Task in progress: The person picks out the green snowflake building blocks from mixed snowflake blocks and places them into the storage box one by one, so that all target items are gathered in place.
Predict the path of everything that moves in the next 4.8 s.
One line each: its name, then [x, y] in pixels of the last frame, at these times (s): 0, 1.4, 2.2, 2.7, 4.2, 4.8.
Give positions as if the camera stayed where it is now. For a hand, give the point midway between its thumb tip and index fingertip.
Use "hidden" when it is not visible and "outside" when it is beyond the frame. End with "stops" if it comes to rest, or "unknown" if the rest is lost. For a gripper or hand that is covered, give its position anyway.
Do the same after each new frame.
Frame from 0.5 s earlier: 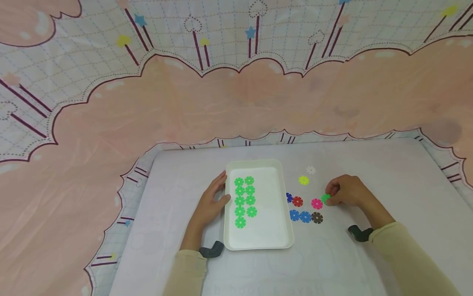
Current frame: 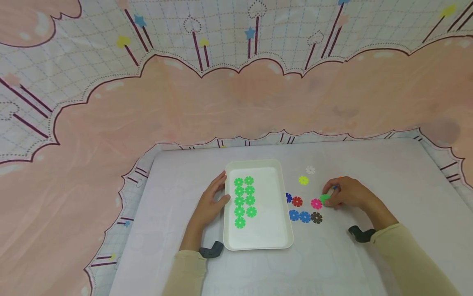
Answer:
green snowflake block: [324, 199] [285, 196] [258, 208] [250, 217] [253, 224] [252, 224]
right hand: [318, 199] [280, 195] [254, 205] [245, 214] [249, 220] [249, 219]

